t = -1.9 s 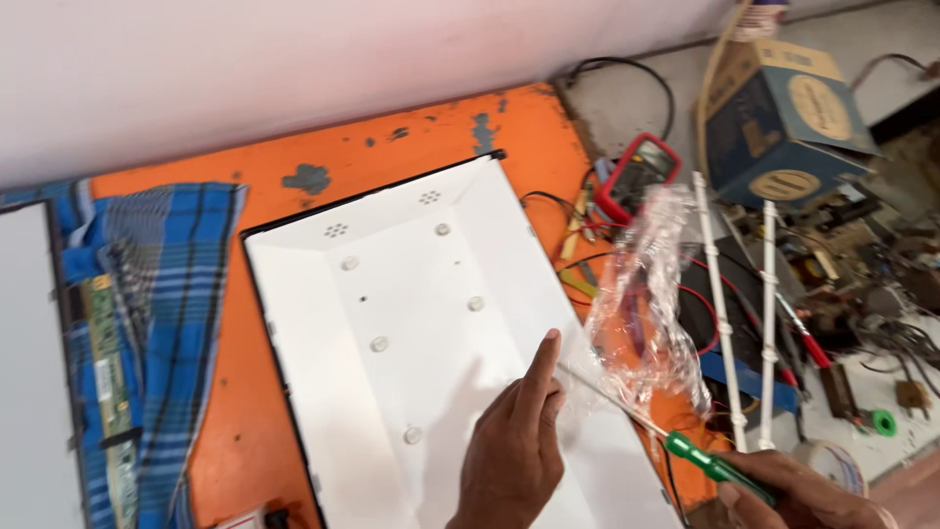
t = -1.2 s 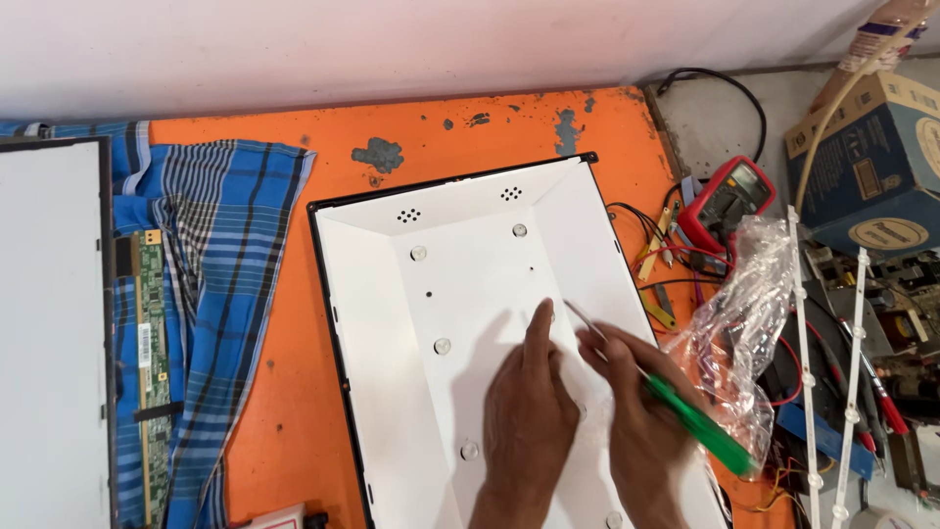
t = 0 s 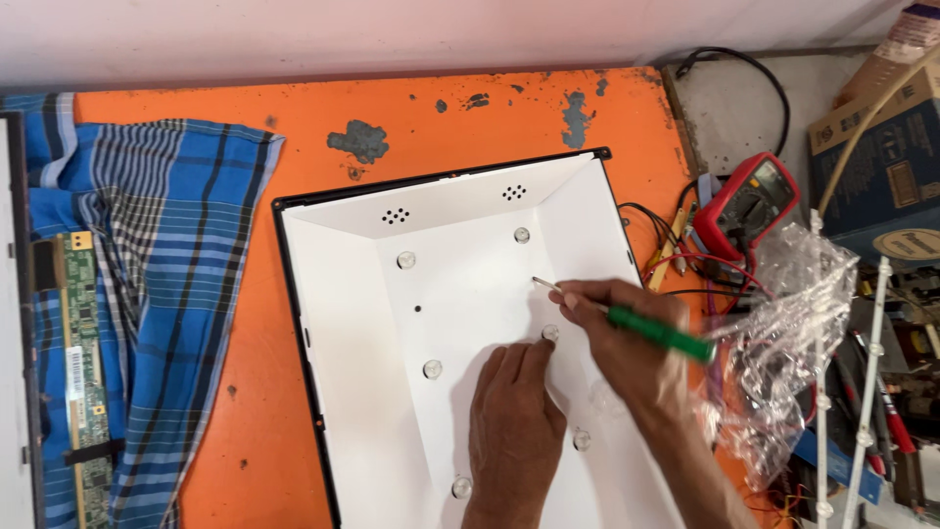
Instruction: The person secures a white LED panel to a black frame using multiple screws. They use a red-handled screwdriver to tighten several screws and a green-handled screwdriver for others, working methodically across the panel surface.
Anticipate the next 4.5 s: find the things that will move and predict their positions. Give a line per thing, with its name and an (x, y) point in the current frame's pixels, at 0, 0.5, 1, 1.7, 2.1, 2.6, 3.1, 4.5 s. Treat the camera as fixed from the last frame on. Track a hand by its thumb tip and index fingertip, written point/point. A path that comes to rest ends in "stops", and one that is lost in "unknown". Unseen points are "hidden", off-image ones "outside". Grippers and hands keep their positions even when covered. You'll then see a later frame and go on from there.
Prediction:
green-handled screwdriver: (617, 314) (606, 267) (578, 329) (620, 282) (623, 280) (630, 300) (700, 322) (583, 288)
crumpled clear plastic wrap: (775, 338) (770, 307) (759, 319) (763, 326) (769, 324) (762, 325) (789, 306) (797, 328)
left hand: (534, 384)/(544, 340) (535, 380)/(544, 338) (539, 376)/(546, 338) (539, 366)/(546, 330) (534, 365)/(544, 331) (530, 366)/(540, 333) (519, 356)/(522, 339) (524, 349)/(527, 333)
right hand: (570, 296)/(567, 284) (564, 277)/(563, 276) (563, 298)/(554, 294) (561, 270)/(560, 271) (571, 268)/(568, 271) (580, 280)/(574, 281) (635, 290)/(633, 278) (542, 280)/(548, 278)

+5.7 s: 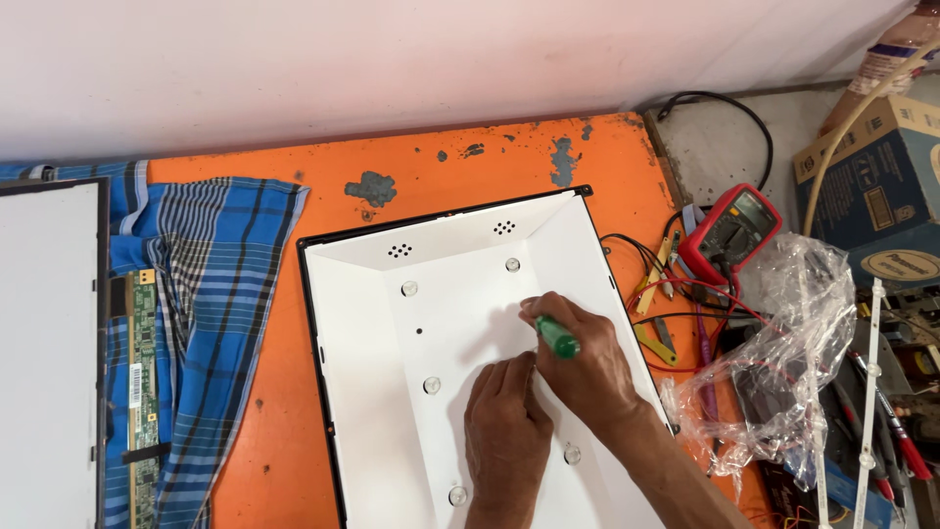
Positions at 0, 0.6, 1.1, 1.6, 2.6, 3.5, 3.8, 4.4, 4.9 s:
green-handled screwdriver: (546, 328) (587, 269) (704, 297) (646, 340) stops
long red-handled screwdriver: hidden hidden hidden (631, 393) hidden (592, 427) (610, 410) (706, 422) (698, 430)
left hand: (526, 380)/(530, 355) (526, 370)/(531, 352) (508, 350)/(508, 342) (494, 328)/(484, 333) (527, 310)/(521, 313) (391, 400)/(378, 399) (437, 337)/(434, 328) (458, 285)/(463, 279) (452, 287)/(456, 286)
right hand: (538, 311)/(532, 313) (547, 280)/(548, 284) (680, 327)/(684, 314) (671, 372)/(674, 352) (795, 513)/(812, 496) (593, 491)/(609, 459) (624, 473)/(642, 438) (757, 495)/(784, 477) (754, 510)/(781, 490)

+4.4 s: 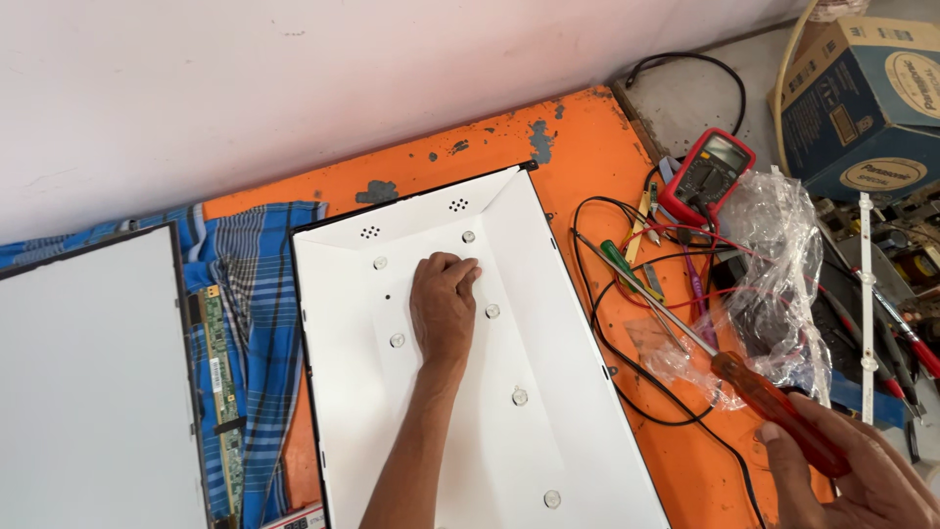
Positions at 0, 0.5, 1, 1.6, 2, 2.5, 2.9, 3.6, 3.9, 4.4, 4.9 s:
long red-handled screwdriver: (720, 360) (716, 371) (717, 378) (751, 403) (754, 405) (806, 408) (741, 278) (586, 214) (518, 212) (445, 169) (437, 175)
left hand: (472, 272)/(475, 265) (466, 274)/(470, 272) (470, 275)/(474, 274) (474, 278)/(475, 277) (472, 279)/(472, 277) (475, 276)/(477, 275) (485, 273)/(486, 269) (491, 273)/(494, 268) (490, 272)/(491, 266) (486, 275)/(488, 266) (496, 279)/(489, 267)
right hand: (778, 421)/(803, 400) (780, 437)/(805, 414) (781, 446)/(810, 429) (837, 437)/(862, 432) (868, 436)/(888, 432) (896, 403)/(904, 393) (859, 256)/(840, 233) (688, 189)/(753, 89) (560, 170)/(591, 83) (432, 172)/(409, 75) (424, 176)/(378, 57)

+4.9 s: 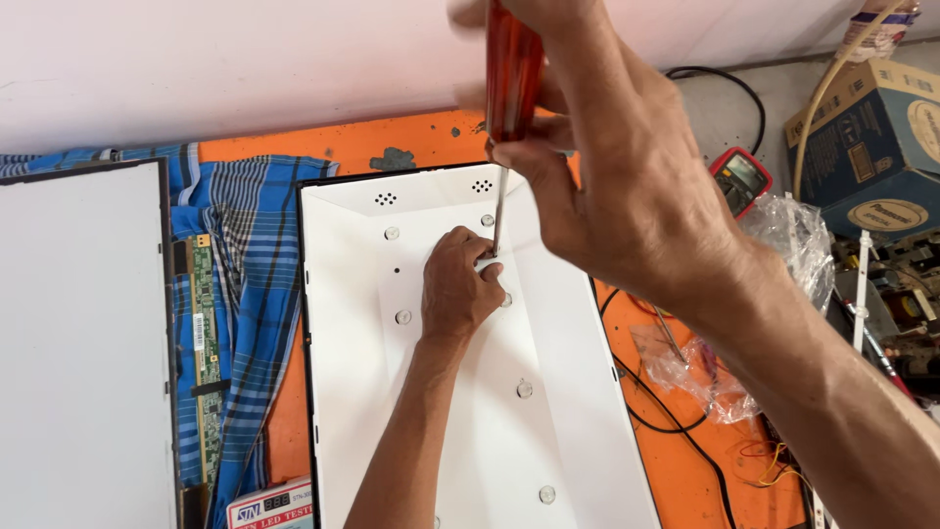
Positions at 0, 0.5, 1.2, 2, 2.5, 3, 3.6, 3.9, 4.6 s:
long red-handled screwdriver: (507, 144) (474, 170) (498, 162) (500, 175) (493, 158) (506, 131) (505, 136) (510, 131) (496, 148)
left hand: (495, 268)/(490, 255) (492, 255)/(497, 235) (490, 252)/(494, 234) (483, 253)/(487, 245) (484, 253)/(487, 247) (487, 253)/(490, 242) (485, 254)/(491, 237) (490, 248)/(490, 240) (487, 251)/(486, 245)
right hand: (478, 145)/outside (436, 181)/(405, 50) (464, 173)/(456, 45) (478, 175)/(466, 66) (471, 162)/(465, 38) (487, 133)/outside (496, 134)/outside (489, 128)/outside (460, 155)/(481, 17)

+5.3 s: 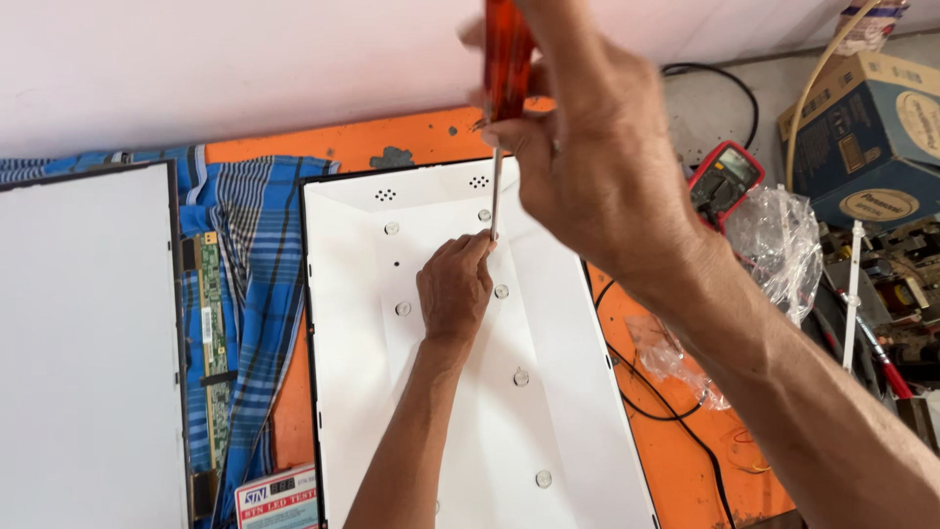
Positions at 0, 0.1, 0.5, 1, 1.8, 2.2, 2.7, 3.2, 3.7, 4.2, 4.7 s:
long red-handled screwdriver: (501, 125) (510, 125) (507, 126) (476, 119) (455, 140) (460, 154) (489, 143) (510, 142) (548, 152) (539, 154) (561, 143)
left hand: (486, 246)/(488, 241) (485, 248)/(489, 240) (483, 249)/(488, 239) (487, 238)/(487, 231) (486, 247)/(491, 234) (486, 252)/(493, 237) (484, 253)/(492, 238) (483, 254)/(492, 239) (483, 262)/(488, 224) stops
right hand: (479, 114)/outside (483, 127)/outside (466, 137)/outside (447, 121)/outside (431, 148)/outside (442, 160)/(386, 38) (467, 151)/(457, 12) (482, 136)/(513, 5) (517, 147)/(598, 19) (528, 162)/(610, 20) (554, 143)/(639, 18)

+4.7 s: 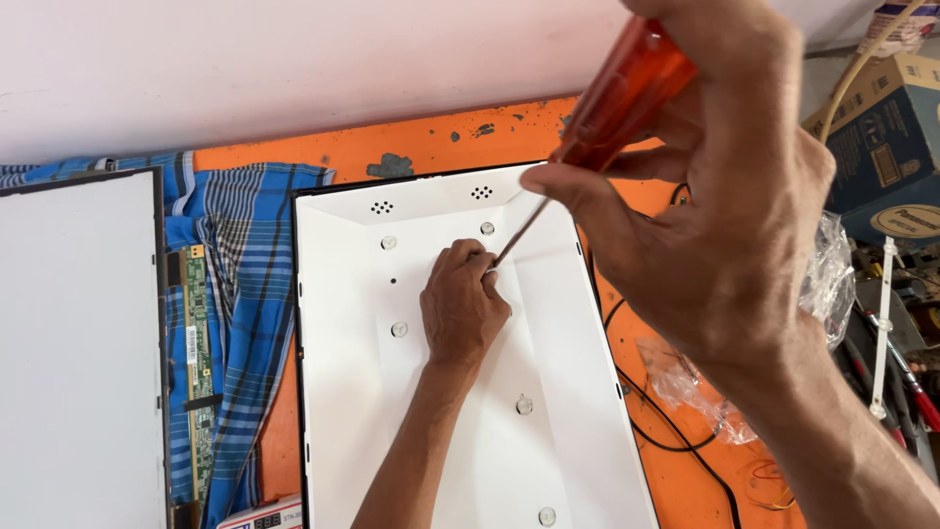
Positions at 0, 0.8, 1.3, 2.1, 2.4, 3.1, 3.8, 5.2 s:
long red-handled screwdriver: (570, 163) (864, 351) (641, 226) (583, 215) (568, 212) (523, 203) (498, 182) (456, 201)
left hand: (490, 277)/(492, 266) (492, 287)/(488, 255) (498, 297)/(496, 243) (502, 298)/(492, 242) (502, 299)/(481, 237) (508, 292)/(469, 232) (513, 289)/(473, 229) (512, 236)/(502, 240)
right hand: (561, 159)/(664, 24) (848, 315)/(878, 307) (653, 201)/(705, 164) (608, 214)/(716, 81) (595, 214)/(691, 71) (512, 188)/(554, 60) (468, 174)/(462, 42) (427, 221)/(386, 91)

